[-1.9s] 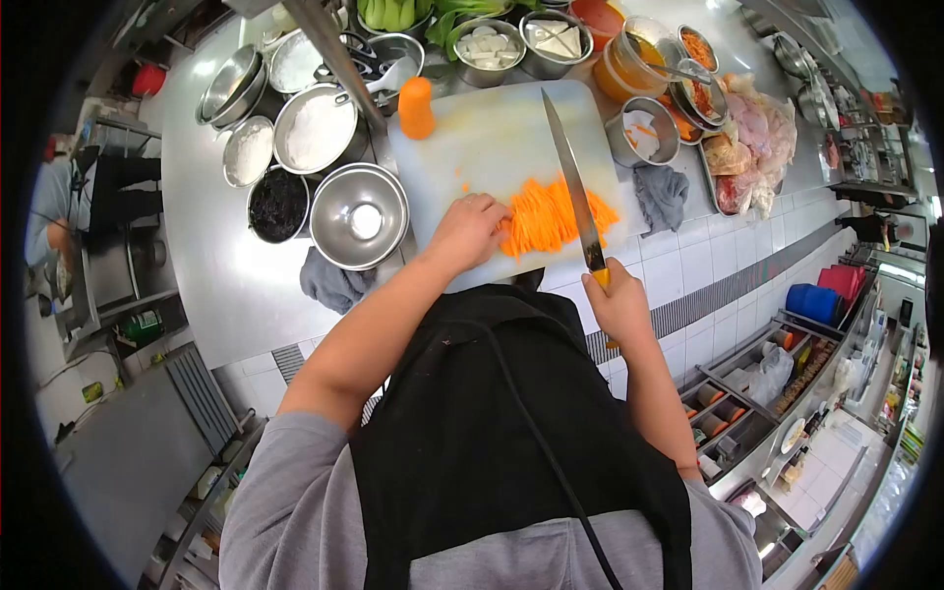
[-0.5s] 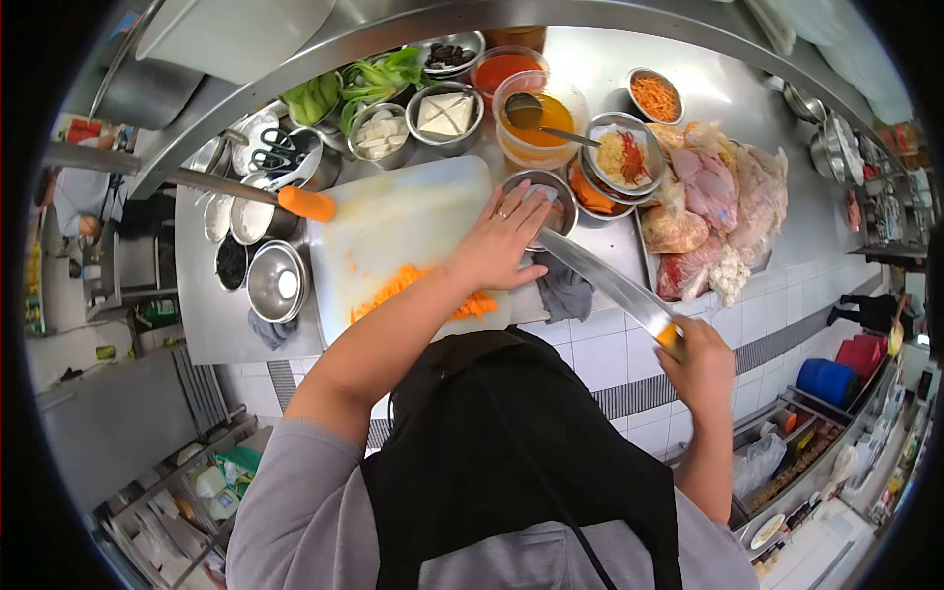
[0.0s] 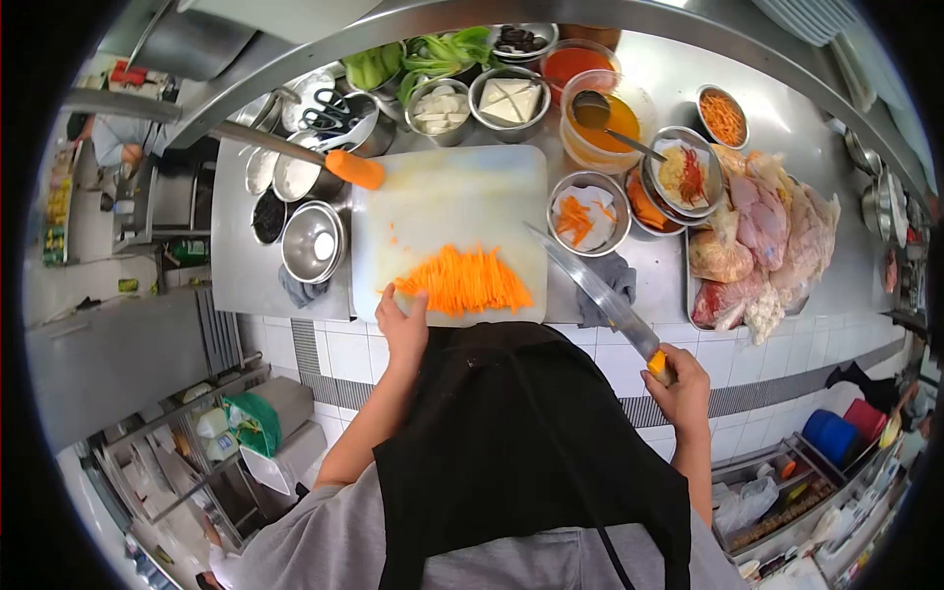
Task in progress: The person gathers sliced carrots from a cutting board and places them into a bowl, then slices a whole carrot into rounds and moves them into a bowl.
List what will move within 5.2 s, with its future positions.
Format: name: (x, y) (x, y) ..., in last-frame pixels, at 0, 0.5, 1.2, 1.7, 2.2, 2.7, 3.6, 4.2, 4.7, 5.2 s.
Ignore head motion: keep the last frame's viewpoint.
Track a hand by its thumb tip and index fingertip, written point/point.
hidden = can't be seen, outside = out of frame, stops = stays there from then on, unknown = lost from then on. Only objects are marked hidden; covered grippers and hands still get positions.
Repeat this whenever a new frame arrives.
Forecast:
long knife with yellow handle: (608, 302) (596, 274) (636, 275) (662, 283) (656, 281) (604, 344) (536, 319) (646, 314) (649, 305) (657, 346)
bunch of julienned carrot strips: (466, 282) (485, 274) (463, 264) (492, 287) (492, 287) (492, 287) (485, 264) (602, 200) (586, 213) (586, 213)
left hand: (418, 291)/(388, 283) (492, 279)/(455, 238) (449, 254)/(447, 222) (591, 233)/(605, 197) (605, 220)/(598, 199) (396, 280)/(377, 270) (493, 275)/(483, 257) (607, 216)/(606, 194) (630, 343)/(670, 303) (504, 215)/(490, 169)
right hand: (648, 372)/(663, 346) (641, 345)/(655, 315) (661, 356)/(675, 333) (671, 372)/(689, 349) (666, 369)/(684, 346) (649, 386)/(651, 389) (576, 341)/(581, 350) (679, 372)/(674, 390) (683, 362)/(679, 379) (699, 396)/(696, 401)

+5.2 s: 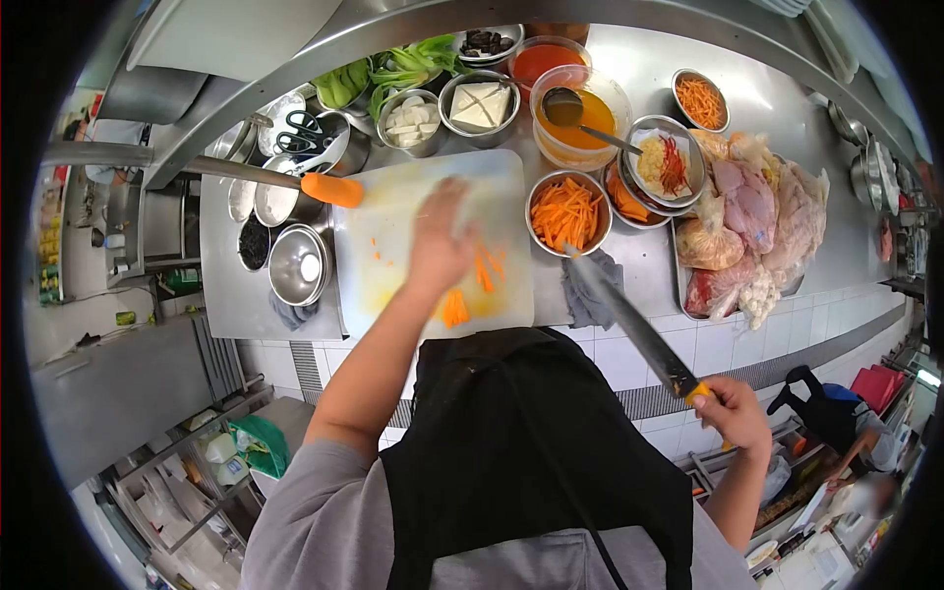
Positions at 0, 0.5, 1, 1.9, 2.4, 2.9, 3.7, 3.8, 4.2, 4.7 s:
long knife with yellow handle: (649, 342) (557, 301) (507, 330) (573, 329) (613, 331) (620, 353) (498, 328) (496, 329) (543, 321) (607, 308)
left hand: (481, 223)/(464, 178) (441, 313)/(437, 276) (438, 316)/(455, 271) (551, 260)/(566, 237) (585, 299)/(609, 259) (422, 228)/(410, 200) (423, 304)/(432, 279) (425, 302)/(432, 285) (478, 265)/(484, 257) (561, 292)/(582, 235)
right hand: (695, 390)/(693, 395) (588, 345)/(588, 351) (522, 359)/(522, 365) (584, 381)/(577, 395) (637, 379)/(628, 395) (663, 398)/(662, 404) (526, 358)/(531, 364) (518, 356)/(521, 365) (553, 361)/(551, 369) (629, 363)/(624, 381)

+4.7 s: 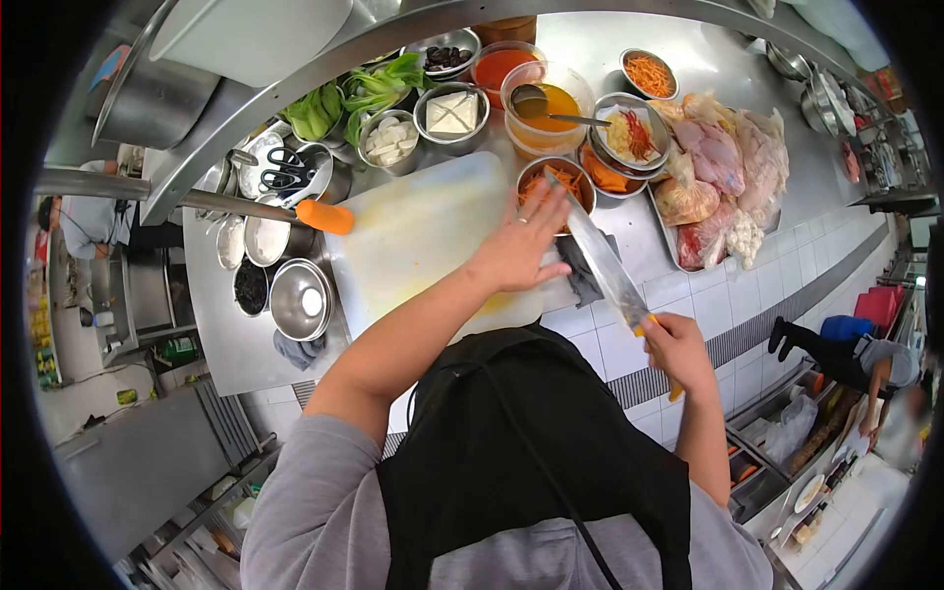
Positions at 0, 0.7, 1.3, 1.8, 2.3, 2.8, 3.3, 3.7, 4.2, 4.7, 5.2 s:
long knife with yellow handle: (609, 276) (521, 306) (529, 307) (638, 266) (522, 294) (454, 279) stops
left hand: (565, 267)/(573, 210) (424, 312)/(413, 288) (454, 273)/(458, 263) (547, 231)/(551, 204) (401, 219)/(401, 202) (370, 329)/(371, 317) (337, 342)/(336, 330) (341, 353)/(341, 341) (356, 331)/(355, 318) (527, 217)/(511, 210) (503, 207)/(497, 218)
right hand: (644, 317)/(643, 336) (575, 328)/(583, 331) (573, 331)/(575, 340) (669, 318)/(666, 328) (590, 321)/(587, 299) (570, 201)/(575, 193) (562, 193)/(563, 180) (571, 185)/(567, 175) (572, 188)/(565, 176) (668, 72)/(669, 66) (669, 89)/(668, 84)

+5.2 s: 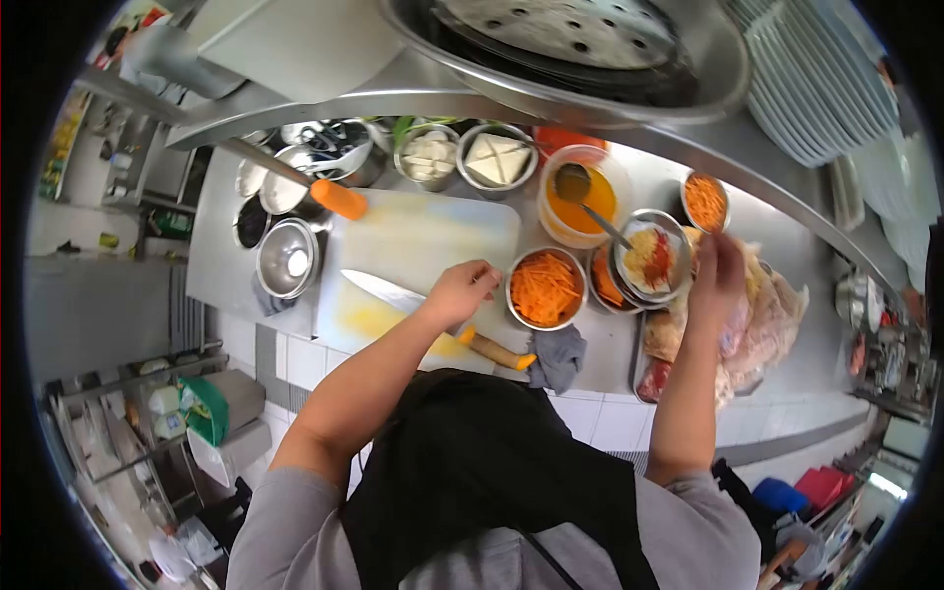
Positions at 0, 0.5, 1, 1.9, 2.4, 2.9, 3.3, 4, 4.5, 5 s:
long knife with yellow handle: (420, 307) (428, 310) (433, 328) (473, 328) (471, 322) (472, 325) (474, 323) (467, 335) (461, 335) (457, 346)
whole peeled carrot: (339, 199) (339, 199) (333, 231) (382, 316) (389, 304) (392, 303) (387, 304) (404, 318) stops
left hand: (498, 271)/(490, 277) (348, 195)/(314, 172) (310, 212)/(305, 196) (371, 318)/(353, 281) (373, 314)/(362, 297) (351, 303)/(349, 298) (365, 322)/(364, 293) (401, 324)/(406, 292) (398, 324)/(400, 287) (401, 325)/(409, 295)
right hand: (709, 238)/(711, 231) (482, 358)/(470, 330) (480, 387)/(483, 351) (484, 391)/(500, 387) (479, 385)/(494, 381) (477, 387)/(495, 388) (480, 388)/(496, 386) (475, 394)/(489, 391) (474, 392)/(486, 390) (472, 411)/(482, 407)

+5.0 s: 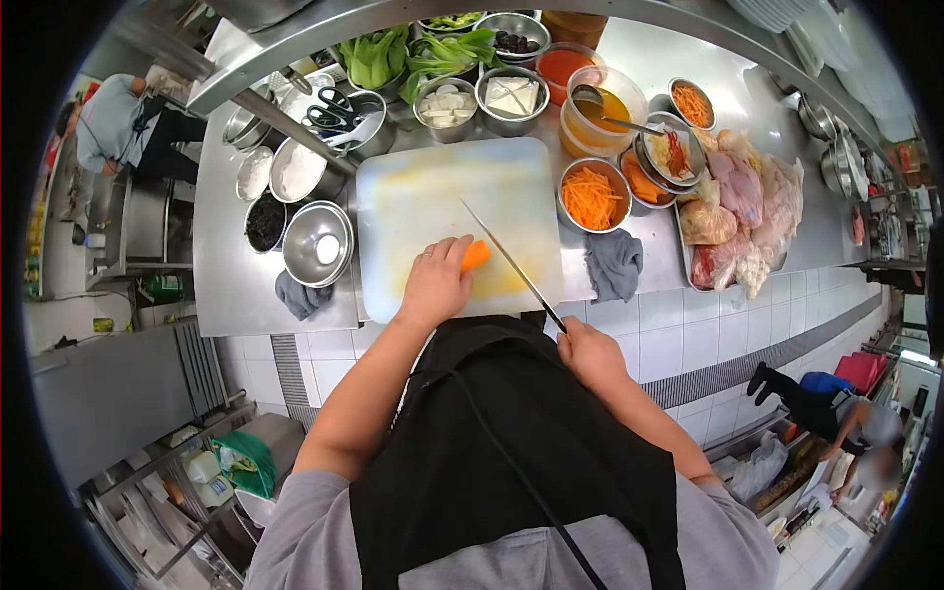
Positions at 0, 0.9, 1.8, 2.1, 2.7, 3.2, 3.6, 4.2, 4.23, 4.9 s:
long knife with yellow handle: (524, 276) (521, 298) (517, 287) (506, 275) (508, 273) (502, 262) (500, 265) stops
right hand: (562, 333)/(569, 327) (562, 359)/(569, 354) (556, 346)/(563, 342) (544, 331)/(551, 327) (542, 327)/(552, 327) (533, 315)/(543, 315) (529, 320)/(537, 317) (528, 316)/(538, 314) (529, 318)/(539, 316) (530, 323)/(540, 324)

